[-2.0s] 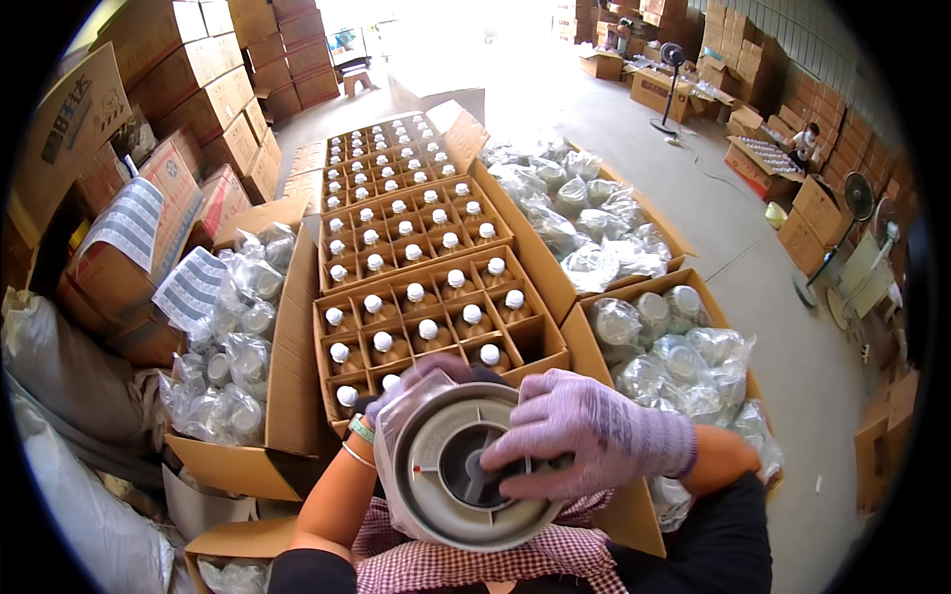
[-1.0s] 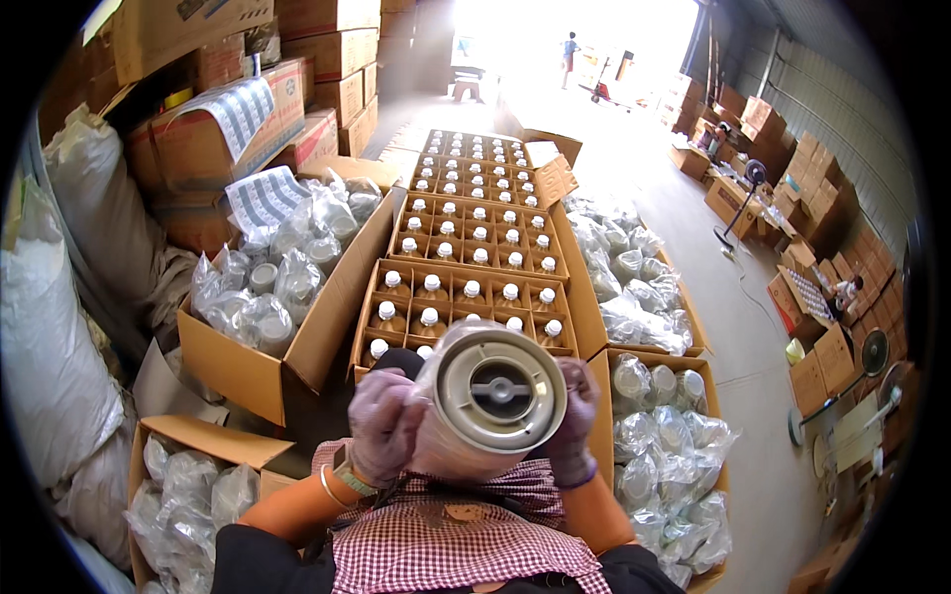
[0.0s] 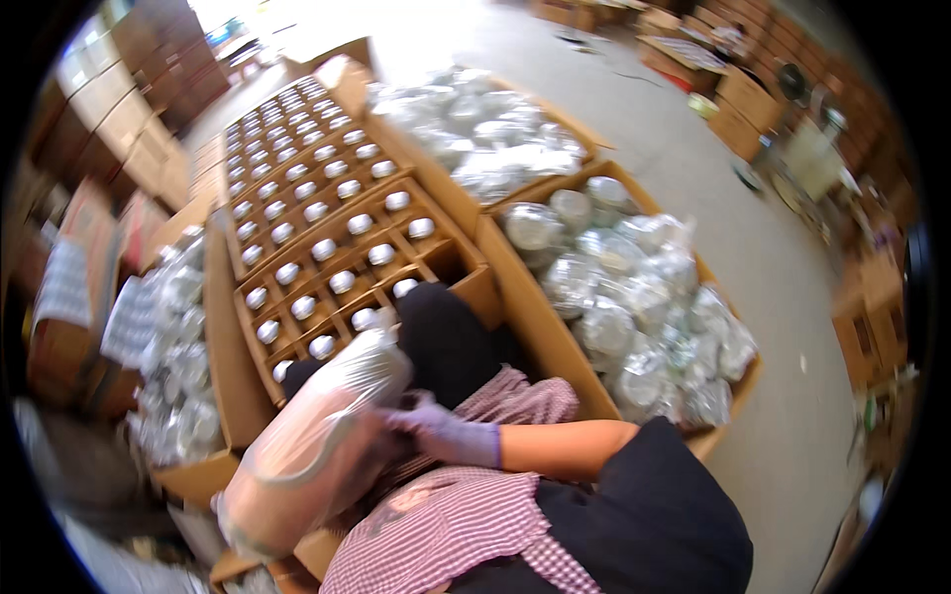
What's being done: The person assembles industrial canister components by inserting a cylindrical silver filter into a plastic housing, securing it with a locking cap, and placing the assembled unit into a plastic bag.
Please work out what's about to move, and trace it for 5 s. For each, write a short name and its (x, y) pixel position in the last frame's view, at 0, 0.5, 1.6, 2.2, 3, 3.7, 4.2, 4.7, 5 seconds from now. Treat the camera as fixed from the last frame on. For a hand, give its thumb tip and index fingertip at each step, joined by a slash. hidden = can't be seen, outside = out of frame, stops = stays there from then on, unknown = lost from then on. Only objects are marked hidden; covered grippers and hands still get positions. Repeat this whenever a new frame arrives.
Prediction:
pink canister in a clear plastic bag: (312, 445) (396, 386) (664, 436) (660, 448) (671, 438) (671, 438) hidden hidden hidden
cream canister housing in a clear plastic bag: (642, 383) (642, 383) (642, 383) (642, 383) (644, 380) (254, 308) (340, 357) (379, 309) (302, 345)
round beige locking cap: hidden hidden hidden hidden hidden (180, 167) (336, 238) (351, 179) (274, 259)
left hand: (225, 465)/(228, 462) (271, 385)/(279, 375) (327, 361)/(347, 375) (331, 357)/(350, 371) (310, 373)/(327, 384) (266, 368)/(252, 319) (373, 446)/(321, 369) (403, 414)/(370, 366) (336, 391)/(296, 344)
right hand: (379, 409)/(391, 398) (439, 394)/(440, 360) (682, 431)/(684, 427) (678, 452)/(687, 447) (621, 411)/(622, 406) (382, 347)/(366, 253) (425, 432)/(408, 377) (369, 198)/(384, 159) (276, 279)/(294, 243)

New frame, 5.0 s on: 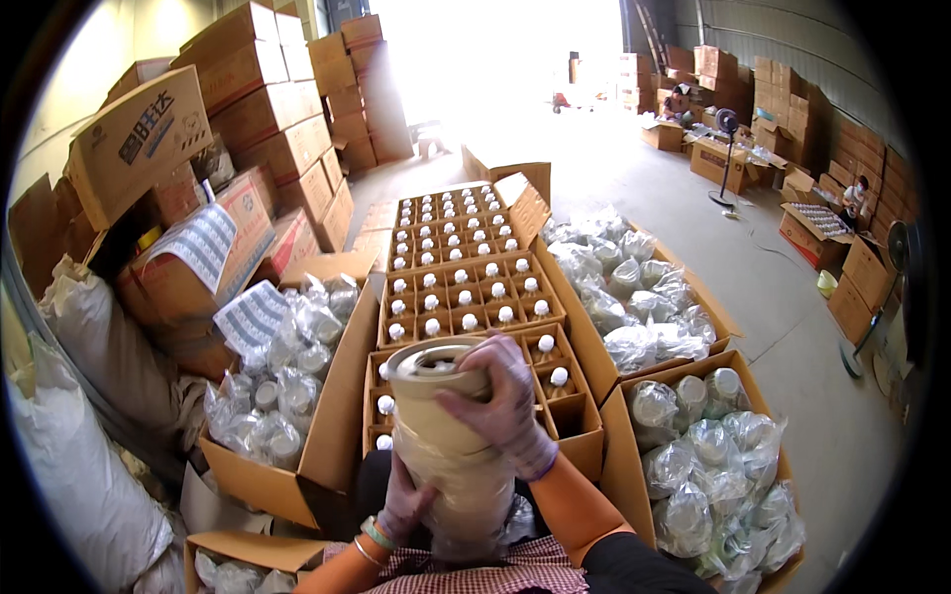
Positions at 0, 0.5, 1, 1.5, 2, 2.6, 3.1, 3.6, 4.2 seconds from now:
round beige locking cap: (438, 365) (453, 403) (464, 420) (429, 394) (412, 362) (437, 370) (438, 376) (414, 376) (350, 324)
left hand: (440, 490)/(417, 436) (412, 538)/(417, 504) (356, 487)/(360, 433) (431, 418)/(406, 344) (394, 358)/(408, 355) (431, 403)/(434, 383) (402, 366)/(432, 375) (411, 391)/(430, 384) (327, 347)/(338, 332)
right hand: (444, 389)/(472, 368) (462, 423)/(464, 404) (509, 377)/(506, 352) (475, 334)/(422, 357) (408, 383)/(421, 339) (429, 366)/(426, 358) (422, 386)/(424, 379) (416, 385)/(427, 366) (475, 376)/(473, 378)

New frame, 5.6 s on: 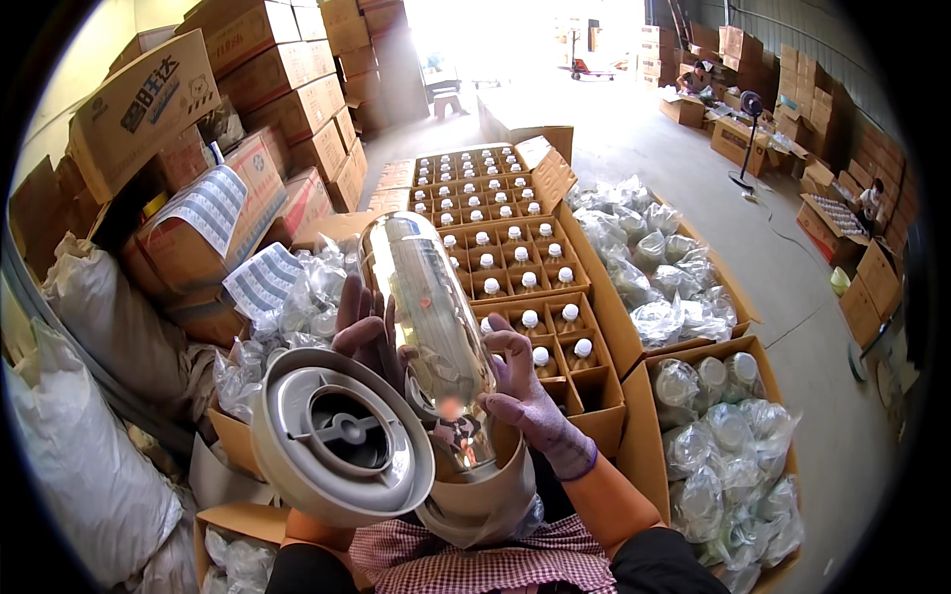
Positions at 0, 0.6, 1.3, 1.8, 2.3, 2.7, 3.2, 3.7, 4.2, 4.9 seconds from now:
cream canister housing in a clear plastic bag: (483, 497) (483, 497) (473, 465) (465, 474) (466, 480) (476, 472) (478, 471) (475, 470) (478, 460) (481, 454)
round beige locking cap: (343, 437) (390, 532) (370, 429) (398, 326) (390, 339) (415, 334) (478, 384) (467, 388) (483, 383) (472, 376)
shiny silver cylindrical insert: (431, 342) (459, 398) (457, 406) (449, 412) (448, 434) (461, 399) hidden hidden hidden hidden
left hand: (387, 335)/(366, 302) (412, 475)/(416, 453) (325, 422)/(358, 391) (307, 343)/(355, 308) (315, 352)/(358, 324) (344, 346)/(375, 325) (458, 422)/(462, 376) (441, 437)/(454, 398) (469, 399)/(469, 374) (422, 349)/(427, 379)
right hand: (477, 407)/(483, 333) (514, 399)/(501, 351) (456, 427)/(470, 391) (448, 435)/(441, 397) (459, 450)/(413, 417) (456, 421)/(469, 395) (511, 390)/(496, 342) (507, 406)/(490, 379) (518, 372)/(493, 372) (500, 393)/(512, 373)

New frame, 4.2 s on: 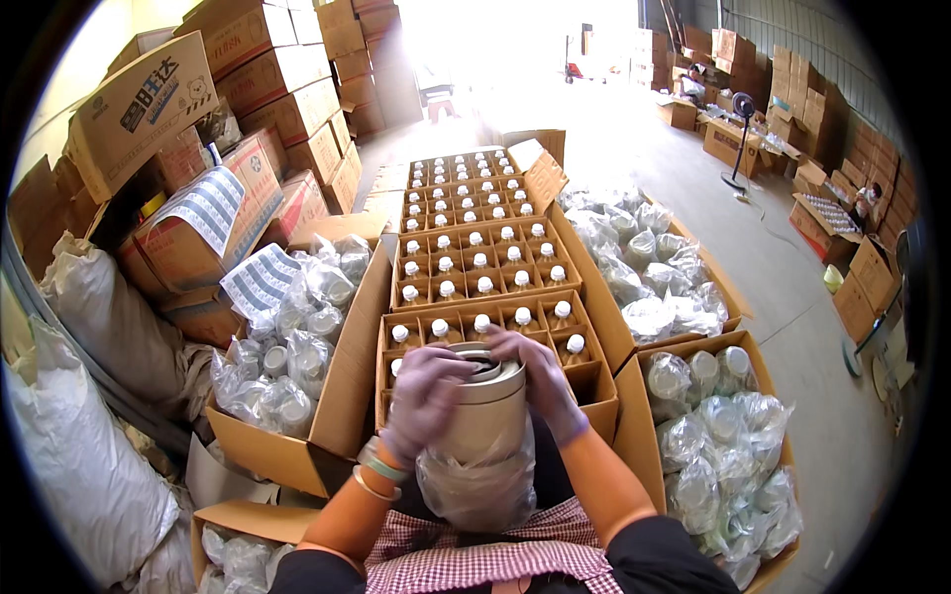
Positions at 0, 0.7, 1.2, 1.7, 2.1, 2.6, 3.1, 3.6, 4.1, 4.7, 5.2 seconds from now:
cream canister housing in a clear plastic bag: (475, 445) (478, 438) (517, 505) (505, 497) (470, 489) (388, 564) (378, 511) (449, 454) (446, 435) (458, 450) (470, 449)
round beige locking cap: (478, 371) (469, 363) (533, 502) (539, 471) (474, 446) (373, 572) (389, 498) (491, 396) (463, 363) (481, 396) (490, 411)
left hand: (466, 385)/(466, 363) (421, 337)/(425, 368) (487, 409)/(518, 401) (459, 452)/(471, 451) (419, 493)/(410, 487) (391, 506)/(389, 465) (347, 517)/(321, 453) (417, 416)/(434, 362) (411, 391)/(405, 381) (423, 498)/(418, 489) (427, 526)/(419, 512)
right hand: (513, 360)/(489, 362) (495, 379)/(506, 361) (551, 522)/(555, 482) (543, 476)/(567, 449) (548, 424)/(538, 422) (374, 586)/(394, 540) (499, 351)/(468, 354) (517, 400)/(549, 304) (488, 420)/(484, 381) (519, 461)/(520, 420) (527, 480)/(535, 441)

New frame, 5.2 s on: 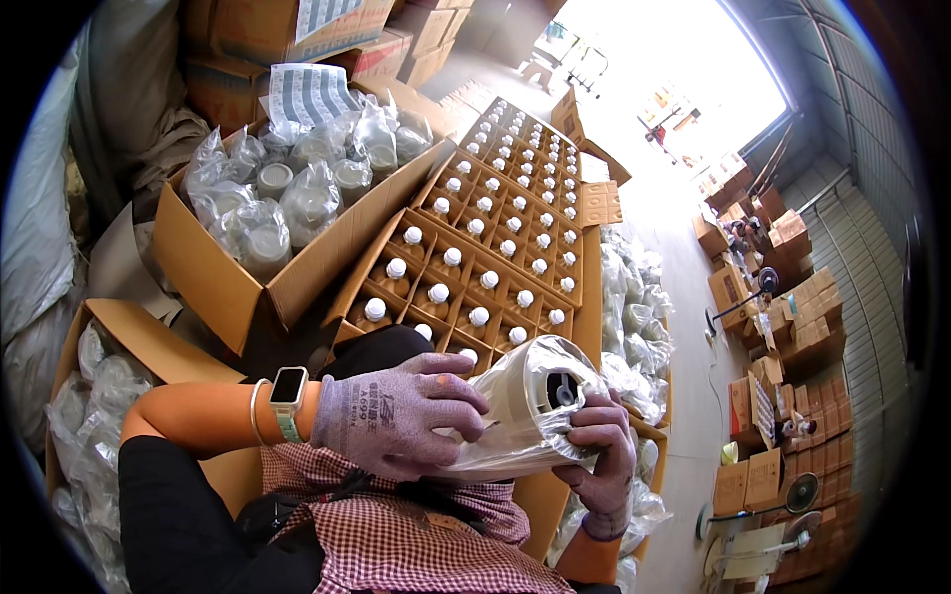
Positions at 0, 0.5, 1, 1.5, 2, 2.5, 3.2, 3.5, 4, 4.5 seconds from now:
cream canister housing in a clear plastic bag: (505, 413) (504, 418) (496, 408) (491, 406) (487, 401) (490, 401) (496, 402) (493, 403) (494, 404) (523, 431)
round beige locking cap: (562, 392) (555, 407) (548, 386) (549, 382) (548, 380) (551, 382) (561, 376) (563, 377) (566, 377) (535, 425)
left hand: (431, 477)/(432, 459) (427, 476)/(440, 461) (414, 458)/(421, 448) (434, 446)/(433, 438) (423, 454)/(410, 449) (428, 467)/(399, 463) (431, 468)/(423, 467) (432, 472)/(425, 467) (446, 478)/(441, 472) (508, 482)/(494, 263)
right hand: (542, 467)/(573, 436) (534, 484)/(565, 452) (496, 476)/(496, 448) (502, 482)/(494, 462) (498, 475)/(481, 441) (500, 480)/(487, 444) (505, 438)/(512, 380) (493, 470)/(490, 425) (502, 435)/(510, 398) (590, 429)/(601, 421)

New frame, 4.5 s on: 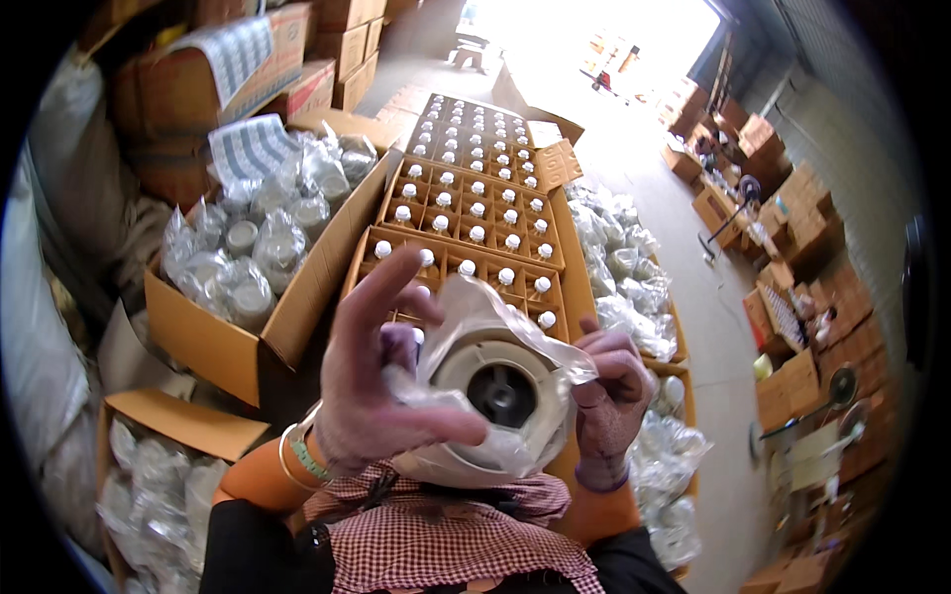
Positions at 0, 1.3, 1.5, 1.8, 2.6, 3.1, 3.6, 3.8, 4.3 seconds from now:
cream canister housing in a clear plastic bag: (483, 398) (569, 471) (643, 539) (653, 550) (613, 531) (613, 531) (613, 531) hidden hidden
cream canister housing in a clear plastic bag: hidden hidden hidden (606, 486) (606, 486) (575, 497) (757, 447) (589, 439) (458, 387)
left hand: (481, 448)/(408, 256) (420, 372)/(420, 366) (508, 412)/(505, 417) (524, 424)/(519, 429) (376, 332)/(380, 343) (438, 371)/(439, 376) (485, 431)/(493, 428) (500, 368)/(533, 353) (471, 384)/(431, 319)
right hand: (564, 382)/(574, 372) (569, 524)/(567, 503) outside (630, 583)/(631, 576) (626, 511)/(624, 520) (581, 519)/(581, 513) (738, 508)/(729, 492) (621, 508)/(609, 489) (473, 403)/(514, 362)

